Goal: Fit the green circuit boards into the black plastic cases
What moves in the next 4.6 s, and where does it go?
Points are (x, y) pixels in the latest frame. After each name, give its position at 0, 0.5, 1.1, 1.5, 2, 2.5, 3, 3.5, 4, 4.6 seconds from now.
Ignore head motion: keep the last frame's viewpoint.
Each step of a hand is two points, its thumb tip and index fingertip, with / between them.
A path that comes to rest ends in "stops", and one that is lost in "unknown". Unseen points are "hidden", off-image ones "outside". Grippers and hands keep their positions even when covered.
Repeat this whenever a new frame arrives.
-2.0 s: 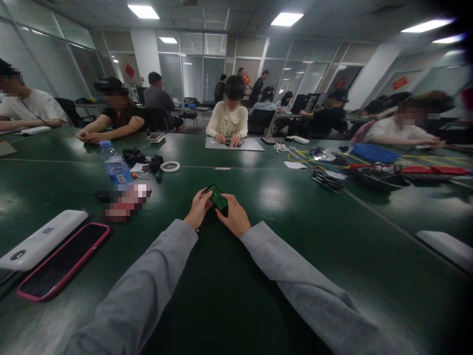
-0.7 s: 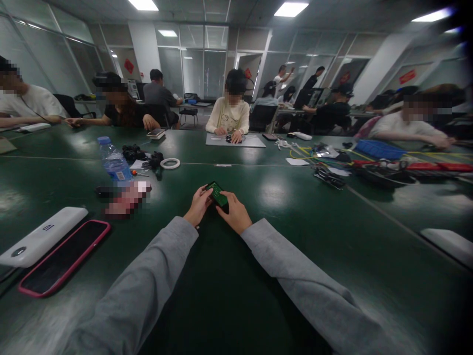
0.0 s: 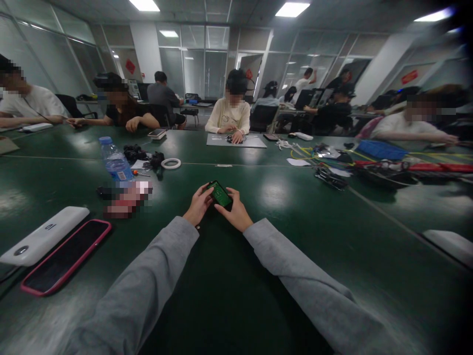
black plastic case: (221, 196) (219, 196) (215, 194) (208, 196) (210, 194) (212, 193) (212, 192) (217, 192) (228, 192) (226, 195)
green circuit board: (220, 195) (218, 195) (213, 198) (210, 200) (206, 202) (206, 201) (205, 200) (210, 202) (210, 198) (207, 198)
left hand: (213, 189)/(211, 183) (212, 189)/(211, 185) (201, 186)/(223, 191) (197, 185)/(216, 190) (198, 185)/(216, 188) (197, 184)/(212, 186) (196, 184)/(209, 187) (203, 184)/(212, 187) (201, 184)/(209, 187) (197, 183)/(211, 189)
right hand: (218, 207)/(227, 189) (217, 210)/(224, 190) (222, 209)/(213, 192) (218, 213)/(212, 194) (220, 210)/(214, 191) (217, 209)/(219, 188) (218, 207)/(216, 193) (222, 201)/(222, 187) (226, 197)/(233, 182) (234, 193)/(232, 186)

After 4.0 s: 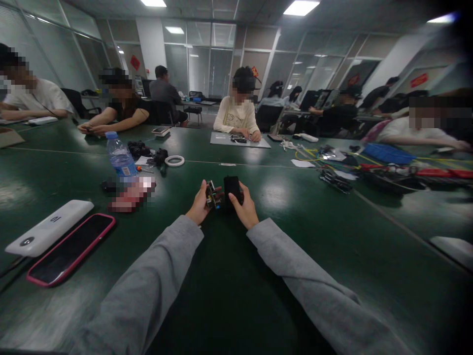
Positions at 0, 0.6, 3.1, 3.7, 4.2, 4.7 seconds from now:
black plastic case: (233, 190) (231, 193) hidden (378, 222) stops
green circuit board: (214, 196) (211, 196) (206, 193) (206, 193) (207, 194) (207, 190)
left hand: (206, 182)/(214, 185) (202, 181)/(216, 187) (194, 182)/(209, 183) stops

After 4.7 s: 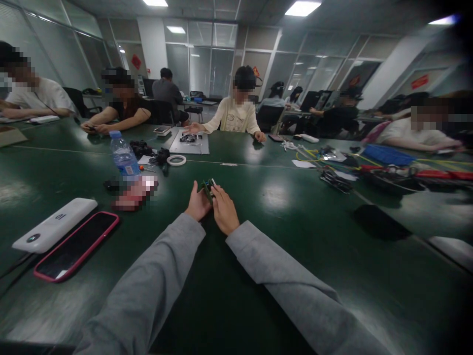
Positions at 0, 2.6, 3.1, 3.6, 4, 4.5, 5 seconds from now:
black plastic case: (381, 223) (346, 208) (221, 202) (225, 200) stops
green circuit board: (209, 189) hidden (219, 199) (223, 197) stops
left hand: (198, 182)/(214, 183) (210, 182)/(217, 182) (208, 181)/(215, 181) (209, 182)/(214, 182) (213, 185)/(216, 189) (218, 187)/(220, 196) (213, 186)/(217, 188)
right hand: (212, 200)/(209, 187) (331, 203)/(343, 202) (222, 212)/(220, 194) (226, 206)/(234, 190) (236, 199)/(242, 190) (225, 208)/(232, 193) (226, 209)/(229, 193)

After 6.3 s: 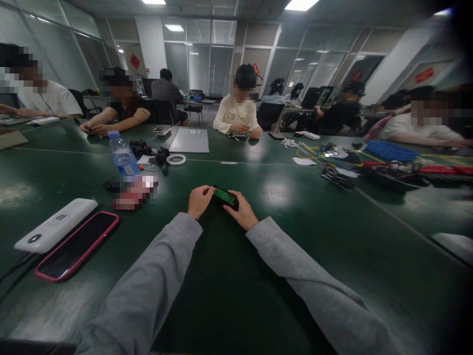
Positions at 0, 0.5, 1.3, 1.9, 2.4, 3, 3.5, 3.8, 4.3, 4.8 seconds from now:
black plastic case: (226, 198) (229, 195) (229, 196) (230, 196) (230, 196) (231, 196) (231, 196) (230, 196) (236, 196) (239, 193)
left hand: (214, 187)/(216, 190) (216, 189)/(216, 193) (215, 188)/(215, 192) (231, 202)/(226, 184) (229, 201)/(224, 192) (228, 201)/(224, 193) (229, 201)/(225, 192) (229, 200)/(223, 192) (230, 198)/(227, 190) (231, 195)/(223, 183)
right hand: (226, 207)/(228, 192) (230, 202)/(240, 187) (230, 201)/(237, 190) (231, 201)/(238, 189) (231, 201)/(238, 189) (230, 202)/(238, 189) (230, 202)/(237, 189) (228, 203)/(237, 188) (236, 194)/(246, 188) (235, 196)/(249, 186)

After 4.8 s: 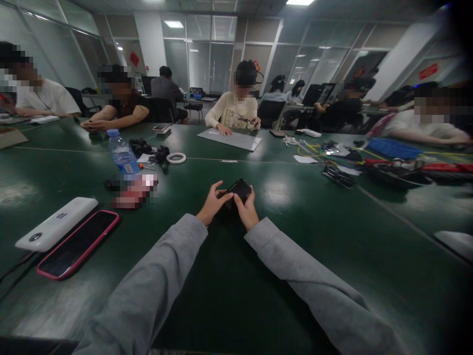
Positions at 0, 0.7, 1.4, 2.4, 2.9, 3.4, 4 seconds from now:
black plastic case: (239, 191) (229, 198) (235, 194) (239, 197) (309, 219) (429, 256) (429, 256)
green circuit board: hidden hidden (218, 195) (210, 193) (205, 191) stops
left hand: (232, 194)/(223, 182) (219, 183)/(229, 189) (208, 181)/(225, 187) (201, 182)/(216, 182) (198, 181)/(211, 180) (198, 180)/(211, 180) (195, 182)/(210, 184)
right hand: (236, 194)/(250, 184) (230, 198)/(238, 181) (241, 192)/(245, 181) (239, 201)/(244, 189) unknown

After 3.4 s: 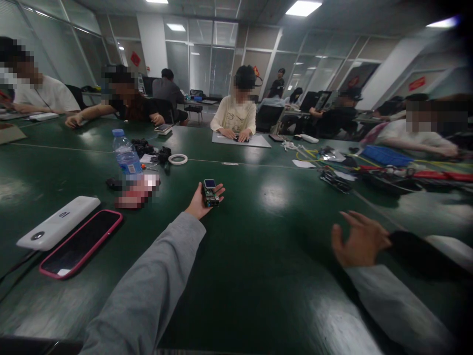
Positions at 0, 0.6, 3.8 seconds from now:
left hand: (202, 182)/(215, 182) (199, 184)/(214, 186) (214, 186)/(218, 185)
right hand: (334, 226)/(339, 212) (214, 201)/(213, 188) unknown

